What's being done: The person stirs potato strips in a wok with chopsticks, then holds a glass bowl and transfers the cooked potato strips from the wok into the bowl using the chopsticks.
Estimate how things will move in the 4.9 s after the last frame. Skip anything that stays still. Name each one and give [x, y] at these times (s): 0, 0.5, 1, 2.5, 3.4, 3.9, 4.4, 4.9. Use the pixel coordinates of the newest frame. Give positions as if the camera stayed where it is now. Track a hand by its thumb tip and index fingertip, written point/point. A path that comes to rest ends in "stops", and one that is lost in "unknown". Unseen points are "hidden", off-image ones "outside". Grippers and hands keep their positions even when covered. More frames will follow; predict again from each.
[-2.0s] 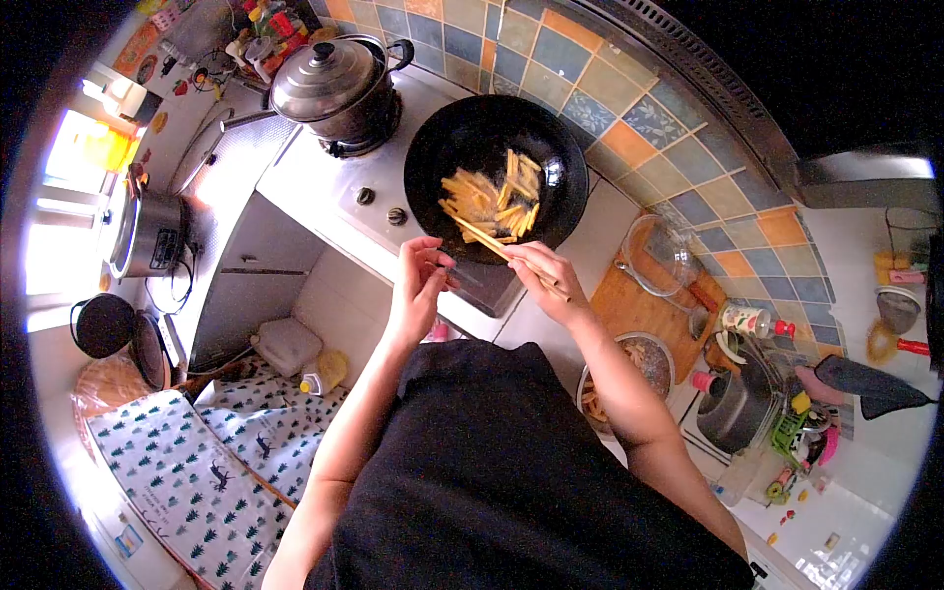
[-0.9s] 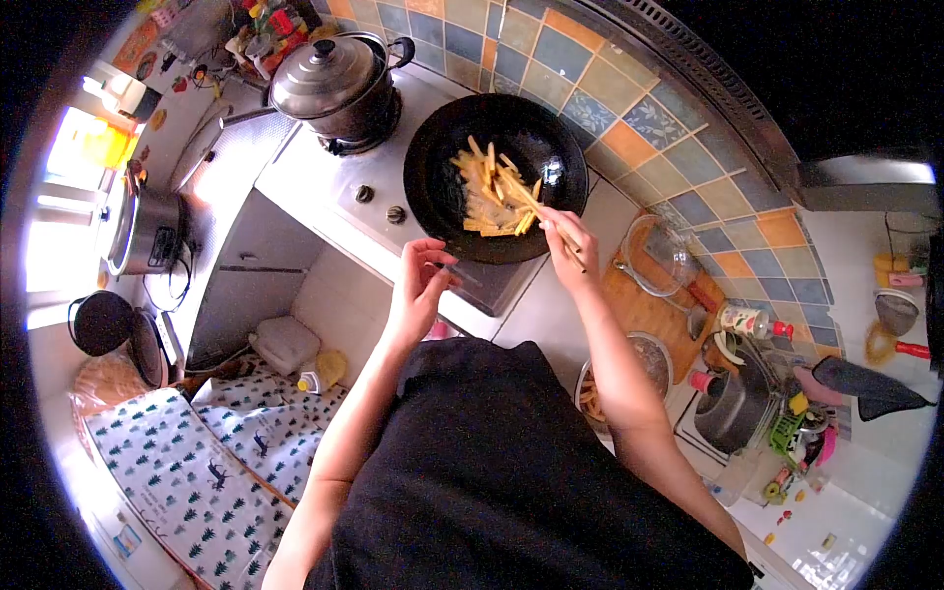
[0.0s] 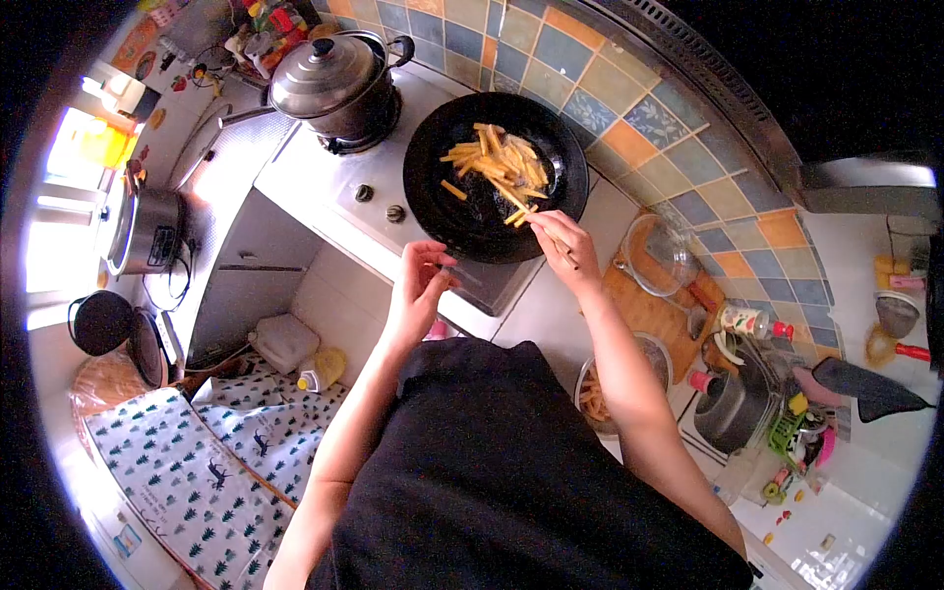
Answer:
pair of wooden chopsticks: [531, 215] [566, 195] [537, 222] [534, 302] [575, 250] [521, 193] [502, 196] [549, 250]
pile of fried potato strips: [499, 167] [504, 174] [479, 183] [539, 212] [502, 186] [483, 170] [479, 179] [485, 197]
left hand: [446, 272]/[442, 248] [449, 270]/[443, 247] [449, 273]/[447, 248] [450, 291]/[461, 270] [450, 309]/[450, 284] [443, 307]/[438, 282] [422, 289]/[420, 267] [414, 280]/[414, 255]
right hand: [537, 227]/[533, 219] [573, 205]/[571, 195] [556, 224]/[545, 218] [531, 321]/[533, 308] [588, 246]/[580, 248] [542, 193]/[530, 188] [506, 188]/[498, 182] [562, 243]/[553, 237]

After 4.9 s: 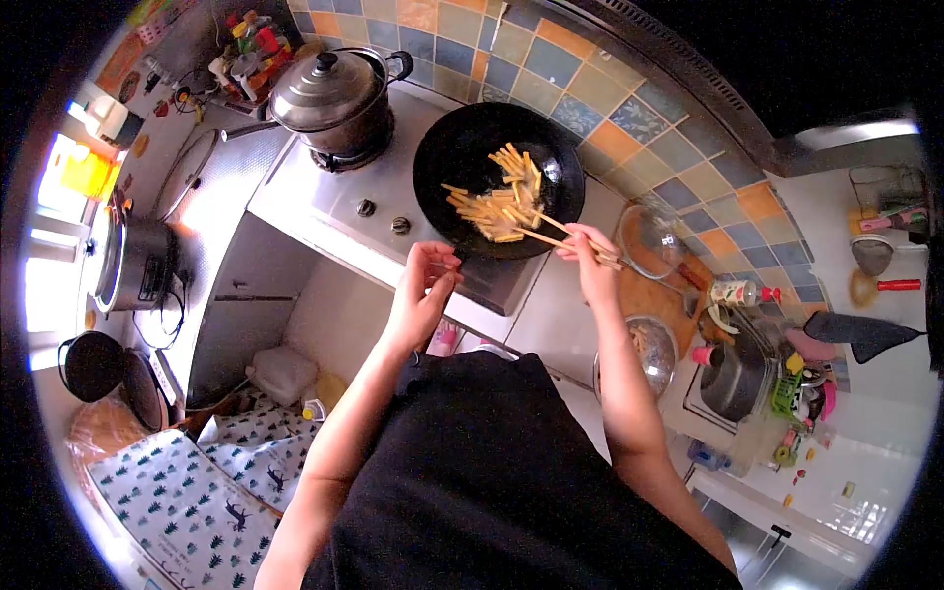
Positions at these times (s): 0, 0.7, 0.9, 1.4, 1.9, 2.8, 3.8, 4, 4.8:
pair of wooden chopsticks: [566, 239] [537, 228] [547, 217] [506, 212] [580, 207] [539, 223] [525, 245] [543, 244] [574, 252]
pile of fried potato strips: [501, 196] [507, 183] [508, 182] [511, 178] [508, 184] [489, 193] [495, 185] stops
left hand: [449, 276]/[448, 252] [451, 275]/[450, 253] [453, 273]/[451, 251] [451, 275]/[449, 253] [447, 273]/[445, 252] [447, 274]/[445, 252] [404, 220]/[406, 238] stops
right hand: [579, 231]/[567, 227] [539, 226]/[534, 218] [551, 215]/[546, 209] [517, 213]/[514, 209] [591, 202]/[579, 197] [565, 225]/[555, 220] [545, 258]/[538, 252] [570, 261]/[561, 255] [599, 270]/[590, 262]

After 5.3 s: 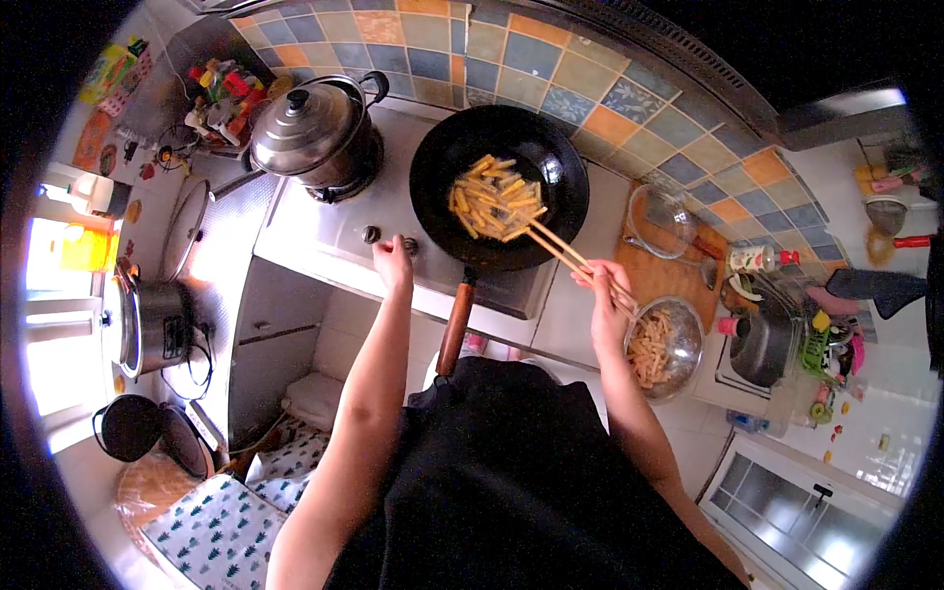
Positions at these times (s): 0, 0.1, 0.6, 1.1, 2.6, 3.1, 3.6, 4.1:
pair of wooden chopsticks: [578, 265] [559, 261] [538, 256] [572, 252] [567, 193] [546, 212] [560, 225] [561, 217]
left hand: [397, 235]/[395, 245] [391, 235]/[385, 238] [436, 272]/[422, 262] [439, 280]/[426, 267] [465, 283]/[437, 232] [458, 291]/[429, 242] stops
right hand: [602, 268]/[591, 265] [586, 267]/[577, 264] [554, 251]/[548, 254] [606, 244]/[594, 246] [572, 195]/[569, 187] [559, 213]/[549, 208] [565, 223]/[557, 215] [570, 226]/[565, 215]

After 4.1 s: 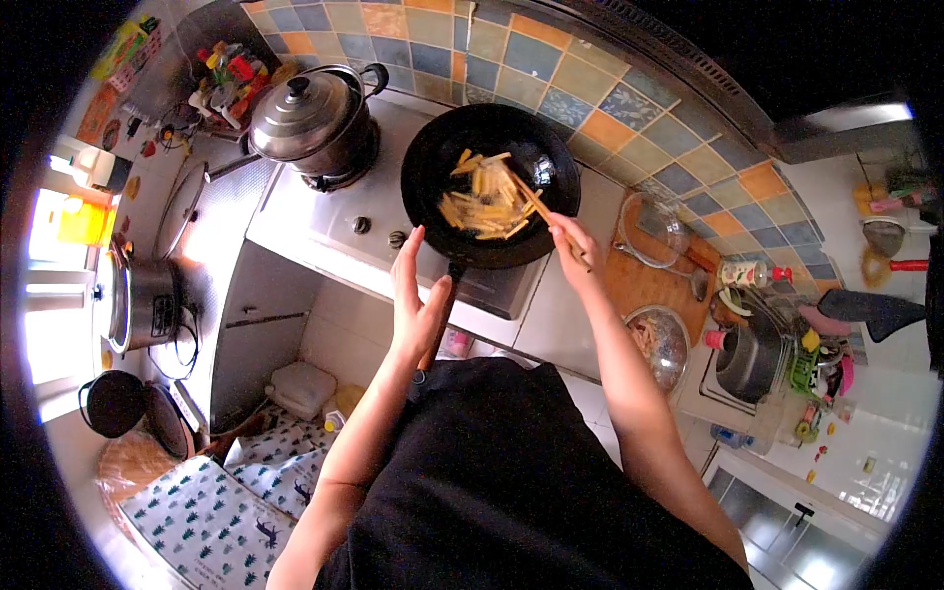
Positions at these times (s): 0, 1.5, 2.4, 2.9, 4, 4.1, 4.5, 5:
pair of wooden chopsticks: [549, 218] [507, 231] [521, 237] [534, 257] [680, 278] [691, 275] [700, 287] [705, 284]
left hand: [442, 282]/[419, 233] [403, 234]/[397, 252] [398, 243]/[395, 232] [383, 258]/[373, 248] [622, 298]/[623, 298] [640, 283]/[639, 284] [642, 255]/[644, 260] [654, 260]/[652, 258]
right hand: [557, 227]/[552, 216] [525, 242]/[519, 239] [542, 251]/[536, 245] [549, 261]/[542, 254] [700, 294]/[687, 283] [714, 303]/[704, 292] [718, 315]/[712, 306] [727, 314]/[719, 304]

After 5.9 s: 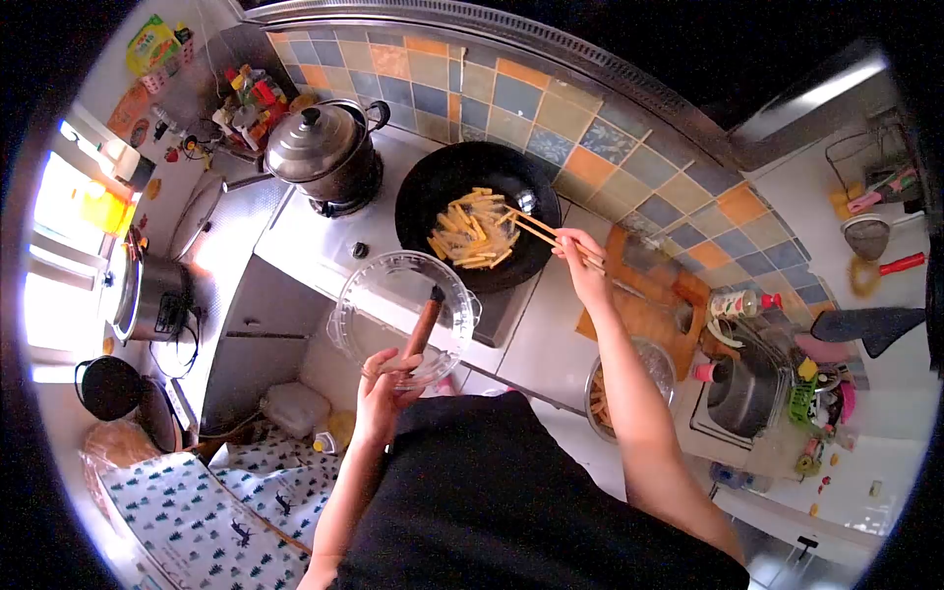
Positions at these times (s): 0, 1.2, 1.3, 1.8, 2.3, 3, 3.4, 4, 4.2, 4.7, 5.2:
pair of wooden chopsticks: [555, 239] [529, 206] [528, 205] [535, 200] [552, 219] [514, 284] [527, 267] [416, 300] [419, 299] [517, 246] [530, 249]
clear glass bowl: [404, 317] [405, 303] [405, 302] [404, 303] [401, 302] [373, 307] [374, 308] [364, 314] [358, 316] [369, 313] [384, 309]
small bunch of fried potato strips: hidden hidden hidden hidden hidden [460, 271] [458, 240] [332, 291] [353, 290] [362, 289] [379, 286]
left hand: [391, 369]/[393, 351] [394, 355]/[396, 336] [395, 355]/[397, 336] [396, 355]/[398, 336] [394, 355]/[395, 336] [368, 358]/[371, 339] [369, 361]/[372, 341] [361, 368]/[365, 345] [358, 370]/[361, 348] [364, 365]/[369, 344] [373, 354]/[381, 340]
right hand: [567, 238]/[560, 234] [534, 196]/[534, 201] [533, 197]/[534, 201] [547, 189]/[545, 202] [593, 212]/[579, 221] [526, 280]/[527, 286] [548, 263]/[545, 270] [455, 295]/[454, 295] [472, 283]/[465, 288] [552, 235]/[542, 236] [546, 241]/[535, 236]

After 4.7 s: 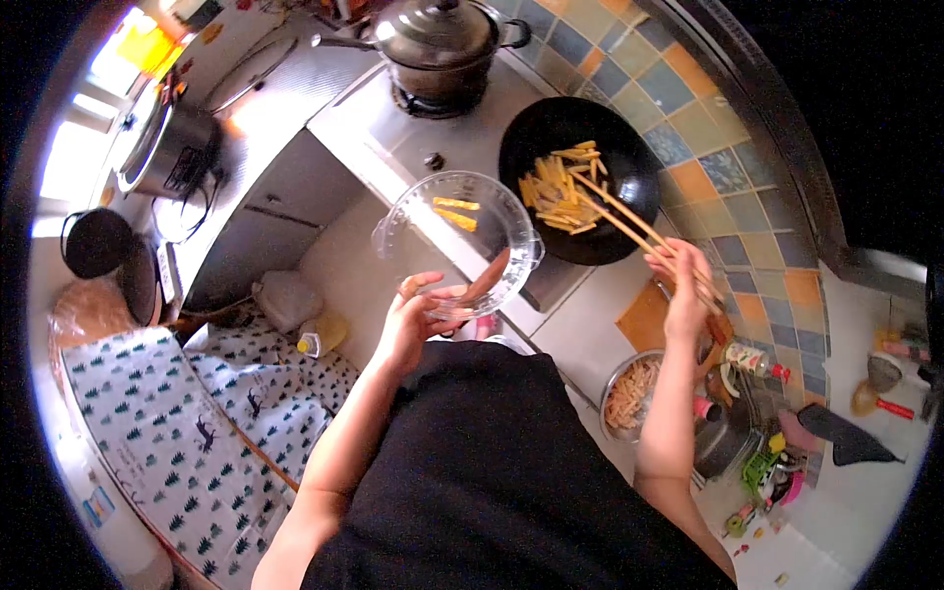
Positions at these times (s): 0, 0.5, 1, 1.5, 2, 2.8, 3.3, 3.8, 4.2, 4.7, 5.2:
pair of wooden chopsticks: [646, 240] [633, 240] [630, 215] [631, 225] [633, 231] [621, 246] [604, 219] [623, 229] [610, 244] [608, 245] [625, 237]
clear glass bowl: [459, 243] [474, 245] [486, 245] [485, 248] [481, 252] [470, 254] [470, 251] [466, 249] [467, 248] [466, 248] [473, 242]
small bunch of fried potato strips: [456, 212] [474, 215] [487, 213] [487, 216] [482, 220] [469, 221] [470, 219] [464, 218] [467, 216] [464, 217] [473, 212]
small bunch of fried potato strips: hidden hidden hidden hidden hidden hidden hidden [543, 196] [541, 206] [541, 210] [527, 179]
left hand: [431, 299]/[439, 275] [445, 289]/[453, 275] [457, 288]/[464, 274] [457, 293]/[464, 277] [451, 305]/[460, 282] [443, 305]/[450, 283] [439, 299]/[447, 281] [437, 300]/[444, 279] [439, 297]/[446, 277] [437, 297]/[444, 276] [444, 286]/[451, 270]
right hand: [687, 250]/[670, 242] [653, 240]/[641, 229] [648, 208]/[636, 213] [661, 219]/[645, 223] [679, 240]/[657, 241] [654, 246]/[644, 247] [613, 208]/[611, 221] [658, 221]/[643, 227] [629, 237]/[621, 248] [631, 239]/[623, 249] [678, 247]/[661, 253]

